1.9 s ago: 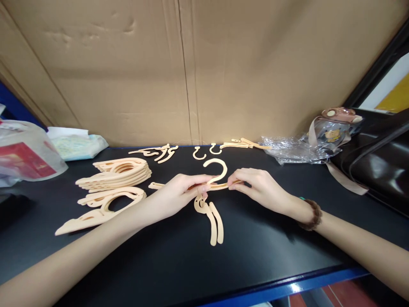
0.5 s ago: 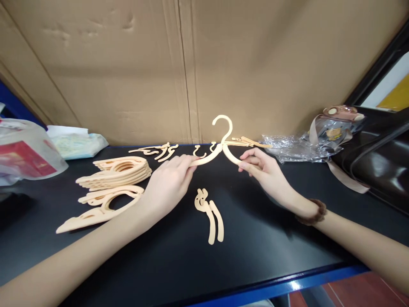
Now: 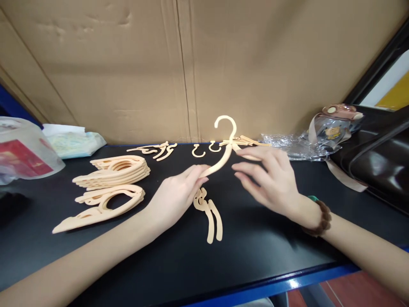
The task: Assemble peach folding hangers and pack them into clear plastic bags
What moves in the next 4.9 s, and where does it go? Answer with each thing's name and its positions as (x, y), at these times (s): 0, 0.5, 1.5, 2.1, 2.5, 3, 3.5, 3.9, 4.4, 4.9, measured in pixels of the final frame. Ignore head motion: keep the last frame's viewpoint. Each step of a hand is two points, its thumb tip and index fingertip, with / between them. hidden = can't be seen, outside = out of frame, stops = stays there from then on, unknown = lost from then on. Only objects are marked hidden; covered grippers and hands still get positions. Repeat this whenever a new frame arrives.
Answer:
peach folding hanger with hook: (231, 143) (253, 162) (265, 155) (261, 158) (255, 160) (252, 164) (253, 164) (256, 165) (255, 168) (256, 169)
peach notched hanger extension: (209, 217) (209, 217) (192, 220) (196, 186) (195, 196) (187, 208) (194, 209) (198, 207) (199, 201) (200, 194)
left hand: (206, 180)/(209, 175) (220, 198)/(223, 188) (205, 192)/(194, 199) (208, 175)/(204, 183) (212, 186)/(212, 192) (211, 196)/(219, 210) (215, 198)/(216, 215) (216, 198)/(214, 215) (214, 190)/(205, 210) (215, 196)/(194, 205)
right hand: (240, 174)/(232, 167) (233, 185)/(217, 176) (240, 170)/(227, 165) (237, 176)/(224, 173) (236, 181)/(224, 182) (237, 189)/(221, 188) (238, 191)/(223, 191) (239, 191)/(225, 193) (237, 191)/(222, 189) (234, 191)/(218, 190)

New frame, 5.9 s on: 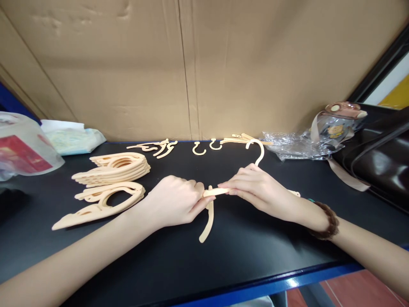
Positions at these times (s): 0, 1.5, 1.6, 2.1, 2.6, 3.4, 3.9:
peach folding hanger with hook: (255, 168) (259, 164) (257, 164) (256, 150) (234, 150) (213, 171) (202, 173)
peach notched hanger extension: hidden (220, 168) (221, 174) (224, 172) (204, 169) hidden hidden
left hand: (211, 197)/(192, 201) (218, 192)/(213, 179) (220, 200)/(215, 182) (211, 187)/(209, 175) (204, 176)/(203, 167) (209, 182)/(203, 180) (199, 177)/(195, 181)
right hand: (232, 191)/(220, 191) (231, 191)/(231, 189) (230, 192)/(234, 191) (237, 178)/(236, 176) (245, 162)/(244, 154) (231, 185)/(225, 178) (220, 236)/(211, 217)

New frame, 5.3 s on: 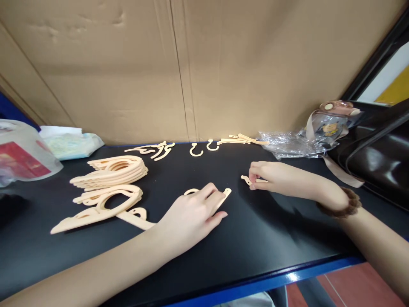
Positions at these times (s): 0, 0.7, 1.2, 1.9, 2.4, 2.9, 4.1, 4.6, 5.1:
peach folding hanger with hook: (182, 220) (182, 226) (188, 227) (192, 228) (191, 226) (191, 223) (230, 189) (218, 178) (219, 177)
peach notched hanger extension: (138, 212) (133, 211) (142, 202) (156, 184) (160, 184) (165, 187) hidden hidden hidden
peach notched hanger extension: (254, 181) (243, 185) (255, 205) (262, 226) (262, 222) (261, 216) (272, 158) (254, 161) (250, 175)
left hand: (222, 212)/(223, 200) (217, 207)/(217, 208) (227, 220)/(225, 221) (236, 241)/(234, 250) (234, 240)/(232, 248) (235, 236)/(230, 240) (214, 199)/(221, 192) (207, 189)/(215, 186) (207, 193)/(219, 186)
right hand: (250, 184)/(256, 186) (237, 185)/(238, 198) (247, 208)/(256, 210) (270, 248)/(279, 237) (260, 242)/(274, 234) (250, 232)/(272, 233) (267, 167)/(266, 172) (261, 171)/(260, 173) (251, 178)/(246, 174)

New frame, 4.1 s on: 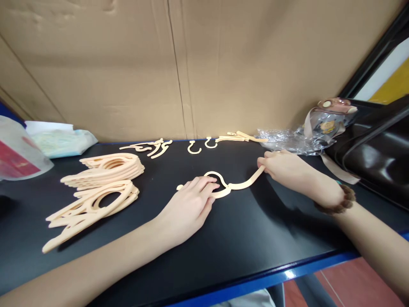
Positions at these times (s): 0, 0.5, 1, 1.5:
peach folding hanger with hook: (229, 187) (217, 175) (218, 175) (239, 179)
peach notched hanger extension: (271, 155) (252, 159) (249, 173) (248, 161)
left hand: (213, 197)/(220, 190) (206, 187)/(213, 183) (205, 191)/(217, 184) (200, 188)/(214, 174)
right hand: (265, 165)/(264, 169) (260, 169)/(259, 171) (250, 175)/(245, 171) (254, 161)/(250, 159)

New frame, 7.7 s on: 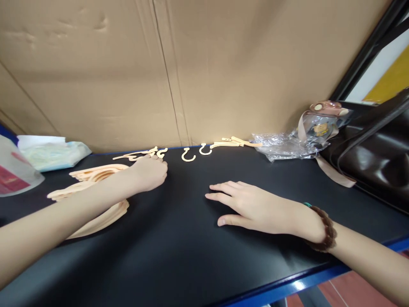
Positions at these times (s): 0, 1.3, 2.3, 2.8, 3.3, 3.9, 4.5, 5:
peach notched hanger extension: (160, 155) (219, 210) stops
peach curved hanger arm: (244, 142) (232, 139) (211, 198) (201, 175) (199, 198) (197, 206) stops
peach curved hanger arm: (225, 145) (225, 145) (225, 145) (225, 145) (225, 146) (233, 158) (235, 190) (235, 190)
small peach hanger hook: (187, 156) (187, 156) (187, 156) (187, 156) (187, 156) (184, 156) (191, 192) (191, 192)
left hand: (165, 170)/(164, 174) (205, 214)/(224, 189) (202, 188)/(205, 178) (197, 186)/(193, 197) (196, 203)/(186, 211) (198, 178)/(195, 164) (181, 167)/(175, 156) (174, 170)/(163, 164)
right hand: (219, 226)/(207, 198) (241, 144)/(237, 138) (214, 188)/(210, 185) (236, 150)/(230, 154) (232, 158)/(232, 146) (231, 159)/(231, 155) (225, 164)/(234, 176) (223, 170)/(232, 178)

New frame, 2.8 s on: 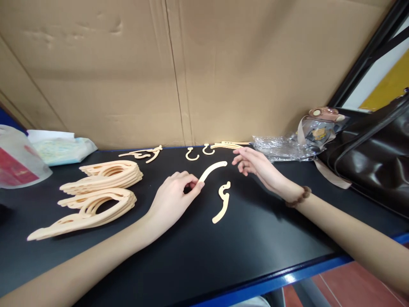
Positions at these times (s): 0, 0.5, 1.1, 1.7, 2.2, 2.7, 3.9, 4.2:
peach curved hanger arm: (210, 170) (207, 191) (206, 199) stops
peach curved hanger arm: (226, 147) (227, 146) (235, 158) (238, 188) (238, 188) (238, 188) (238, 188) (241, 191)
small peach hanger hook: (190, 155) (190, 155) (189, 155) (196, 188) stops
peach notched hanger extension: (154, 154) (154, 154) (154, 154) (154, 154) (158, 157) (164, 160) (168, 158) (176, 161)
peach notched hanger extension: hidden hidden (142, 153) (142, 153) (147, 155) (153, 156) (178, 169) (214, 203)
left hand: (203, 182)/(198, 193) (201, 198)/(192, 206) (202, 175)/(199, 162) (186, 165)/(180, 155) (179, 167)/(168, 162) (167, 172)/(175, 166) (149, 147)/(161, 142) (181, 173)/(188, 173)
right hand: (240, 150)/(233, 154) (234, 158)/(234, 147) (233, 158)/(234, 156) (229, 162)/(237, 175) (227, 169)/(234, 177) (226, 170)/(236, 177) (224, 172)/(226, 177) (221, 176)/(220, 178)

